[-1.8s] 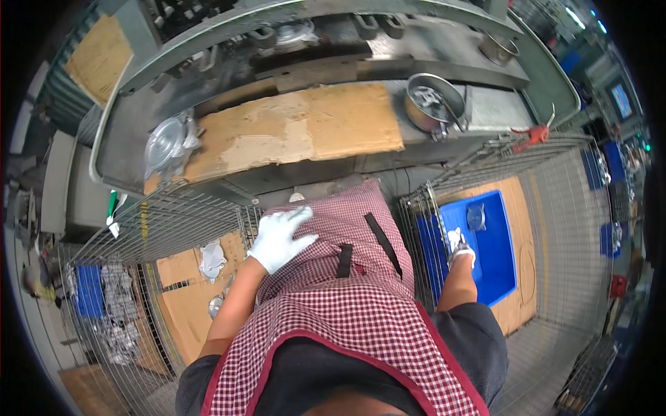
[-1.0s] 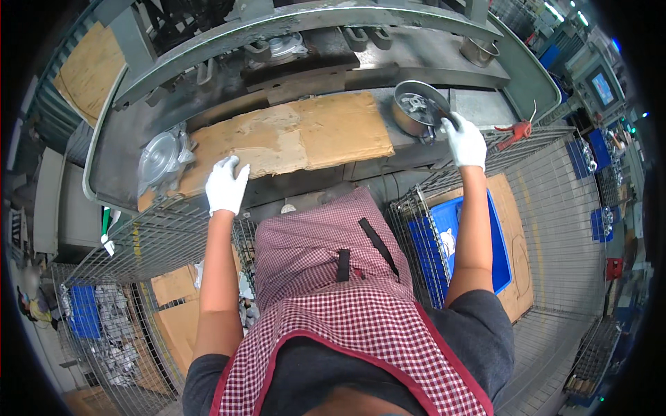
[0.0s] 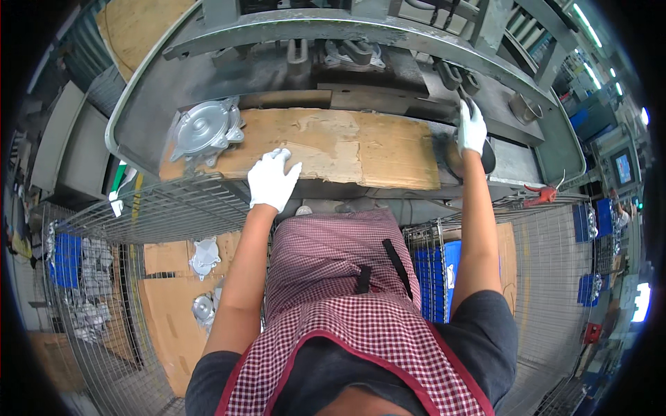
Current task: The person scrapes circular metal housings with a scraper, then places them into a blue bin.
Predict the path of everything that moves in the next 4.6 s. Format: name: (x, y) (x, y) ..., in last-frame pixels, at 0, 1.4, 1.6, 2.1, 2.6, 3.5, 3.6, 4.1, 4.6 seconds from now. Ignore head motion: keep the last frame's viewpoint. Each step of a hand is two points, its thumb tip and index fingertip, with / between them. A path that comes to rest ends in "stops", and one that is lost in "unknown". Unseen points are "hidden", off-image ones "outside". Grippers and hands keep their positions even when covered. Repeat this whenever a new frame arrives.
dark-handled scraper: (463, 96) (317, 51) (260, 49) (264, 30) (467, 122) hidden hidden hidden hidden
left hand: (297, 165)/(285, 155) (288, 149)/(284, 149) (289, 150)/(284, 149) (289, 150)/(285, 148) (287, 147)/(282, 145) (290, 340)/(280, 341) (291, 337)/(286, 338) (256, 338)/(260, 339) (233, 312)/(240, 308)
right hand: (461, 102)/(466, 101) (343, 57)/(347, 56) (284, 56)/(293, 51) (261, 35)/(268, 30) (475, 142)/(481, 139) (298, 181)/(300, 153) (237, 199)/(228, 172) (153, 190)/(155, 168) (163, 165)/(170, 150)

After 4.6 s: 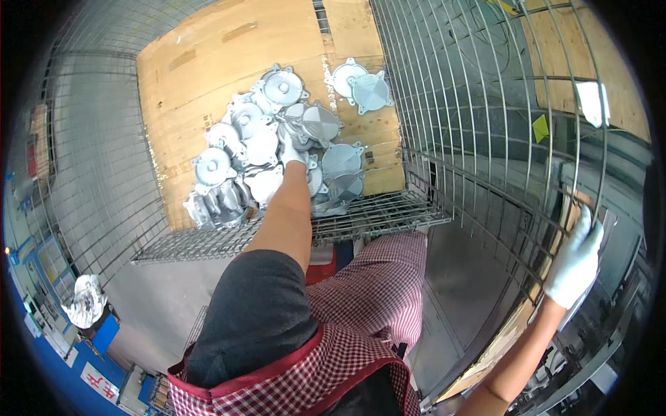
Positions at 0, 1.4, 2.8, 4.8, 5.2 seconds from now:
round metal housing: hidden hidden hidden (589, 342) (561, 353)
stack of round metal housings: (310, 125) (344, 99) (604, 309) (575, 344) (575, 344)
left hand: (287, 133)/(292, 135) (337, 93)/(355, 73) (589, 293)/(597, 245) (575, 326)/(586, 313) (548, 342)/(559, 332)
right hand: (584, 215)/(587, 216) (603, 251)/(604, 274) (473, 386)/(489, 387) (465, 369)/(466, 367) (436, 373)/(436, 371)

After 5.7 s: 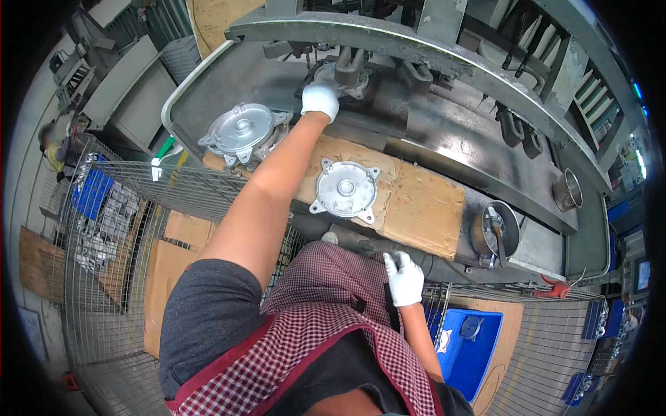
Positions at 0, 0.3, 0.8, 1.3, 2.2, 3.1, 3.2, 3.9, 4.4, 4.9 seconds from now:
red air blow gun: (556, 289) (556, 289) (560, 284) (484, 245) (363, 201) (364, 215) (364, 212) (404, 209) (399, 202) (437, 265)
left hand: (337, 92)/(331, 89) (346, 108)/(340, 96) (331, 202)/(322, 174) (334, 214)/(325, 177) (336, 213)/(318, 166) (336, 213)/(323, 173) (336, 213)/(323, 173) (337, 213)/(324, 174) (336, 213)/(323, 173) (331, 206)/(322, 176)
right hand: (387, 257)/(395, 257) (414, 268)/(419, 271) (552, 273)/(555, 286) (468, 263)/(474, 246) (357, 216)/(377, 210) (358, 224)/(380, 218) (358, 221)/(380, 215) (400, 218)/(419, 219) (390, 211)/(407, 210) (434, 274)/(448, 268)

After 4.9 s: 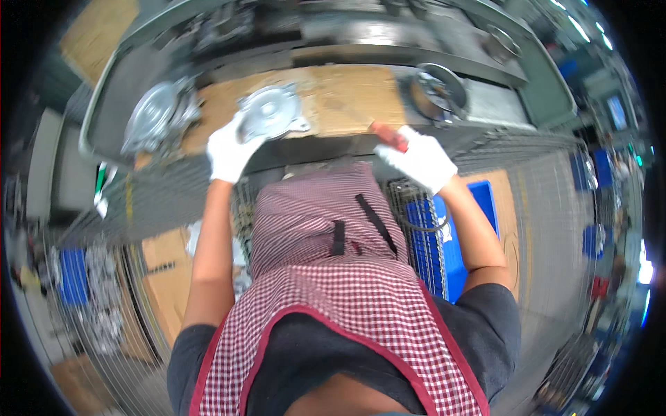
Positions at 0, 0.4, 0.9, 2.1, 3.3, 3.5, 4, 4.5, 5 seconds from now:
round metal housing: (271, 111) (269, 113) (270, 114) (271, 112) (316, 160) stops
red air blow gun: (388, 135) (538, 131) (528, 132) stops
left hand: (263, 136)/(243, 115) (239, 111)/(231, 106) (245, 118)/(236, 113) (266, 146)/(248, 119) (304, 214)/(279, 175) stops
right hand: (391, 148)/(404, 140) (530, 119)/(544, 138) (456, 94)/(463, 90) (467, 93)/(472, 96) (369, 153)/(355, 161) (372, 147)/(356, 159) (372, 146)/(355, 159) (373, 144)/(353, 153) (372, 145)/(351, 153)

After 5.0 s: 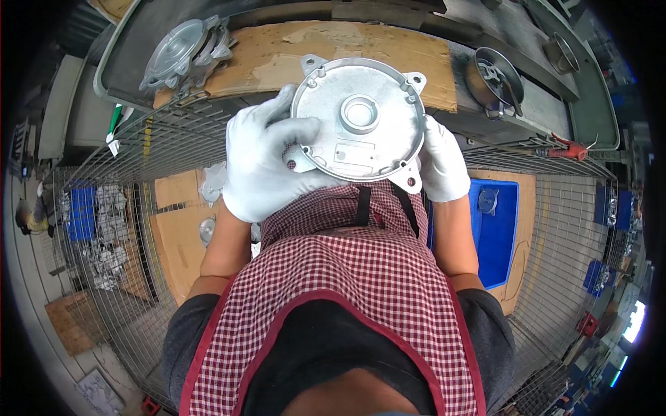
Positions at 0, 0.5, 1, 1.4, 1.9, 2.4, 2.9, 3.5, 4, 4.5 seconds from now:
round metal housing: (359, 118) (325, 54) (322, 58) (322, 59) (322, 59) (321, 58) (323, 59) (320, 60) (319, 68) (337, 95)
dark-handled scraper: (510, 93) (513, 96) (515, 79) outside (510, 95) (504, 89) stops
red air blow gun: (573, 151) (573, 151) (573, 151) (573, 151) (573, 151) (597, 154) (417, 104) (345, 45) (493, 115) (571, 149)
left hand: (332, 180)/(313, 126) (314, 90)/(294, 68) (315, 93)/(296, 75) (315, 93)/(297, 71) (311, 91)/(295, 69) (313, 91)/(298, 69) (313, 91)/(297, 66) (313, 90)/(296, 60) (312, 108)/(292, 86) (328, 146)/(301, 111)
right hand: (424, 118)/(398, 121) (507, 97)/(529, 101) (518, 89)/(521, 86) outside/(482, 5) (515, 105)/(525, 104) (592, 141)/(598, 142) (411, 115)/(432, 113) (340, 55)/(359, 52) (477, 125)/(490, 108) (563, 141)/(566, 152)

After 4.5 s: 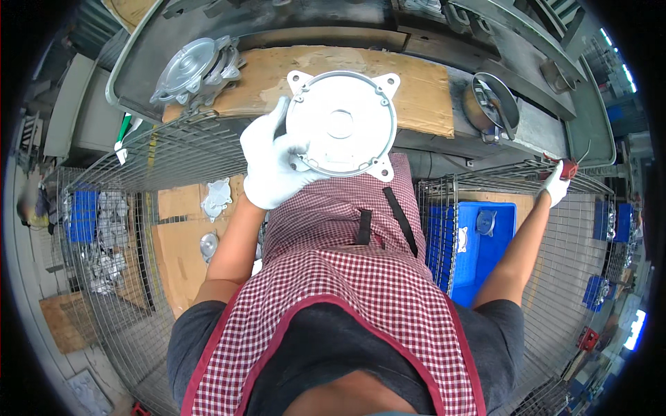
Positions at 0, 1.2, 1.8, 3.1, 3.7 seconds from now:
round metal housing: (340, 124) (465, 240) (464, 236) hidden hidden
red air blow gun: (566, 168) (564, 169) (564, 169) (464, 31) (476, 23)
left hand: (330, 171)/(306, 137) (338, 192)/(334, 168) (333, 179)/(330, 157) (293, 90)/(290, 81) (293, 92)/(290, 82)
right hand: (558, 161)/(562, 172) (477, 236)/(471, 229) (508, 226)/(502, 220) (456, 39)/(473, 43) (470, 32)/(482, 37)

